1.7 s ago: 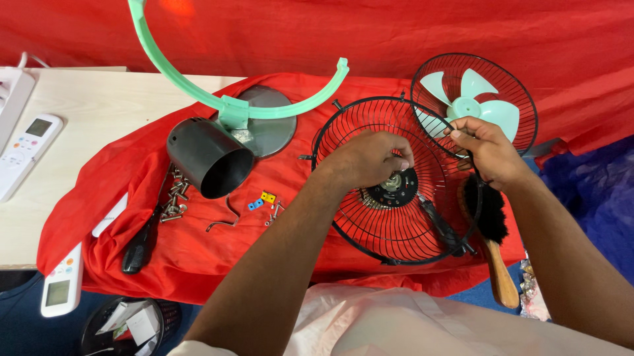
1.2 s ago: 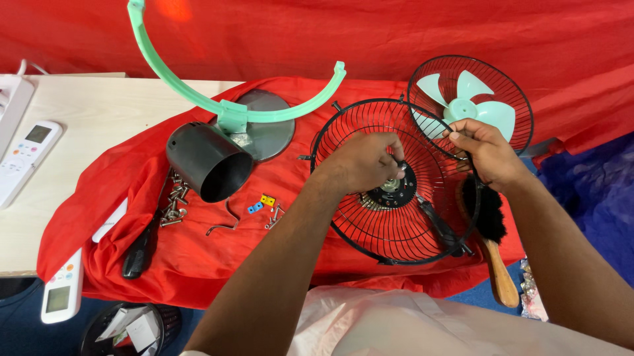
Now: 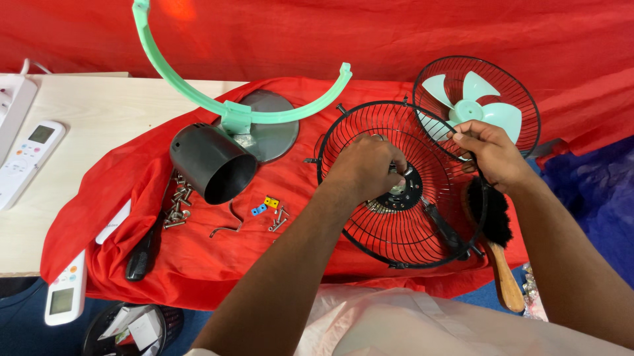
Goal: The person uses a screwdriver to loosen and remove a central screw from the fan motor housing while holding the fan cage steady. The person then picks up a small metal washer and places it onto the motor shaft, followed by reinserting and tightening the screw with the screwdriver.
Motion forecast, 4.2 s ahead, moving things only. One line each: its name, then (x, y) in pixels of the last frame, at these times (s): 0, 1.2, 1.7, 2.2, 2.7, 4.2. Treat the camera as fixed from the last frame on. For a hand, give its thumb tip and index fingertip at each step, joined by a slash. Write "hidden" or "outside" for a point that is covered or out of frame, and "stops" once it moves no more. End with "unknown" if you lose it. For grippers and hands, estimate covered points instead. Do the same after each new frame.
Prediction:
black-handled screwdriver: (438, 219) (438, 219) (438, 219) (438, 219) (438, 219) (562, 180)
black wire fan cage with motor: (401, 185) (400, 183) (399, 184) (398, 182) (393, 180) (388, 177)
left hand: (399, 185)/(400, 170) (397, 193)/(395, 156) (397, 179)/(401, 158) (411, 182)/(398, 165) (402, 173)/(402, 163) (402, 187)/(392, 161)
right hand: (457, 136)/(451, 138) (431, 156)/(426, 148) (419, 166)/(418, 155) (417, 172)/(411, 157) (512, 135)/(516, 128) (576, 182)/(581, 171)

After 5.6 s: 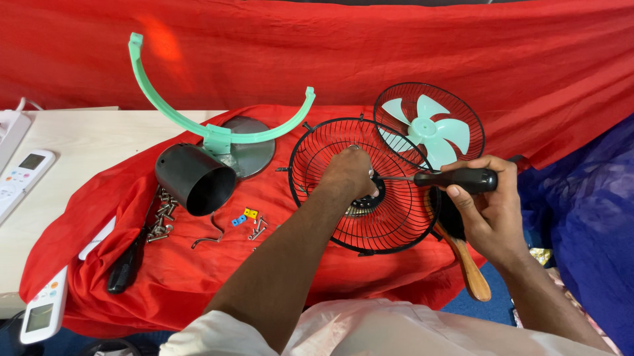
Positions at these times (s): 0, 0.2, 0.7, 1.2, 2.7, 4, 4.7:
black-handled screwdriver: (438, 179) (440, 178) (437, 181) (419, 172) (407, 144) (411, 141) (394, 131)
left hand: (376, 195)/(366, 177) (376, 195)/(367, 177) (376, 195)/(365, 176) (377, 195)/(367, 175) (378, 195)/(367, 170) (378, 182)/(368, 172) (383, 190)/(371, 167)
right hand: (453, 188)/(473, 166) (454, 187)/(474, 165) (447, 190)/(468, 166) (427, 174)/(442, 133) (406, 136)/(415, 106) (409, 128)/(425, 103) (393, 124)/(398, 82)

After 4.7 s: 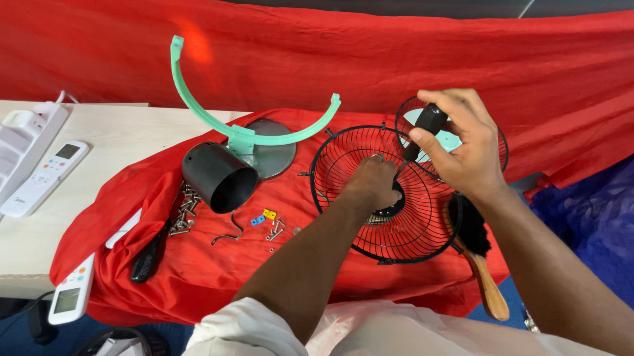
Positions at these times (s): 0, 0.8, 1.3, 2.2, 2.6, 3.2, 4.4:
black-handled screwdriver: (418, 140) (425, 140) (442, 159) (432, 181) (422, 182) (427, 170) (421, 160)
right hand: (415, 134)/(422, 92) (422, 129)/(437, 89) (448, 153)/(473, 114) (430, 181)/(459, 159) (412, 182)/(430, 162) (426, 163)/(439, 142) (421, 151)/(430, 125)

